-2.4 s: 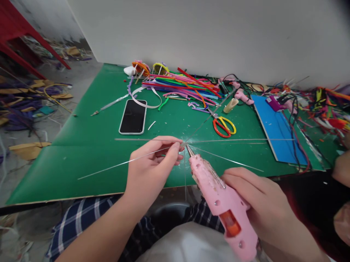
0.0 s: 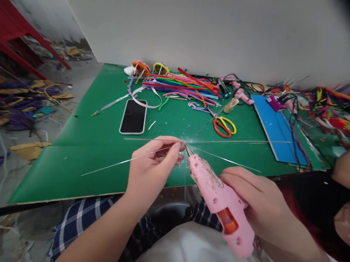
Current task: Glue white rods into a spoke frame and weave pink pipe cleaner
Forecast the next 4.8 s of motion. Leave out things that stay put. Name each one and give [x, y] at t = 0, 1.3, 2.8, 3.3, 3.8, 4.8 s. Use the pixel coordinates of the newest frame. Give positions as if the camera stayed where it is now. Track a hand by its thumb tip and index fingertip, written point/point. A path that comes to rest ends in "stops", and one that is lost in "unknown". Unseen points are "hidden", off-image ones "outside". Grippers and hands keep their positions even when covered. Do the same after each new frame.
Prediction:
pink hot glue gun: [221, 202] [220, 200] [262, 216] [261, 215] [260, 215] [223, 199]
left hand: [181, 144]/[182, 143] [180, 145]/[181, 143] [177, 140]/[178, 142] [175, 139]/[174, 139] [176, 140]/[175, 140] [178, 144]/[177, 142]
right hand: [225, 198]/[218, 185] [224, 196]/[217, 186] [250, 211]/[240, 196] unknown

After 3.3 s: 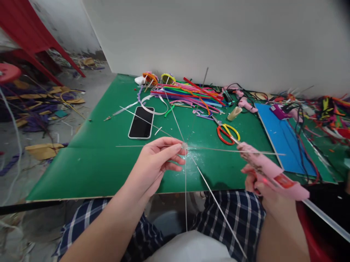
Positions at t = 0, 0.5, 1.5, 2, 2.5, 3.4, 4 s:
pink hot glue gun: [264, 221] [263, 221] [227, 204] [226, 204] [226, 204] [224, 204] [228, 205]

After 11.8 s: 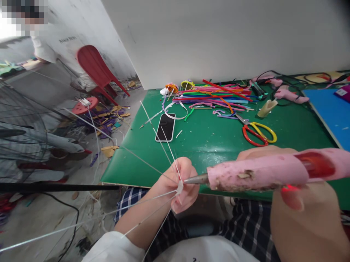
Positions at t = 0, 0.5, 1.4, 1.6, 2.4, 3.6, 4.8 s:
pink hot glue gun: hidden [247, 130] [223, 143] stops
white rod spoke frame: hidden [189, 140] [194, 148] [202, 157] [205, 145] [221, 129] [238, 125]

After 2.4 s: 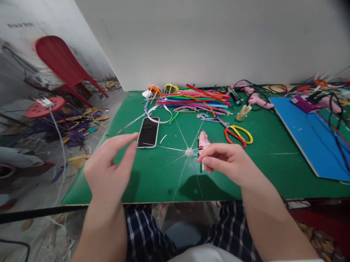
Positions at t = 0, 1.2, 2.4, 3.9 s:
white rod spoke frame: [189, 152] [204, 135] [220, 131] [173, 146]
left hand: [134, 148]/[138, 134] [154, 138]/[146, 132] [148, 155]/[147, 146] [153, 175]/[156, 169]
right hand: [202, 161]/[200, 163] [215, 145]/[213, 147] [232, 145]/[227, 145] [184, 154]/[182, 156]

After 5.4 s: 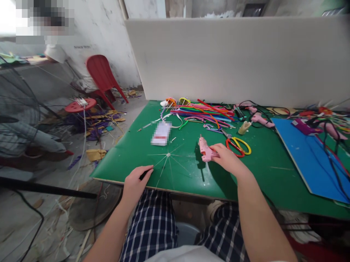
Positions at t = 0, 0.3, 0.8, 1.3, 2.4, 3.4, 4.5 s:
pink hot glue gun: [206, 150] [198, 153] [194, 155] [193, 155] [193, 156] [193, 156] [208, 150]
right hand: [212, 157]/[207, 150] [206, 159]/[199, 150] [202, 159]/[195, 152] [201, 160]/[194, 154] [200, 161]/[194, 154] [200, 161]/[194, 154] [213, 157]/[209, 149]

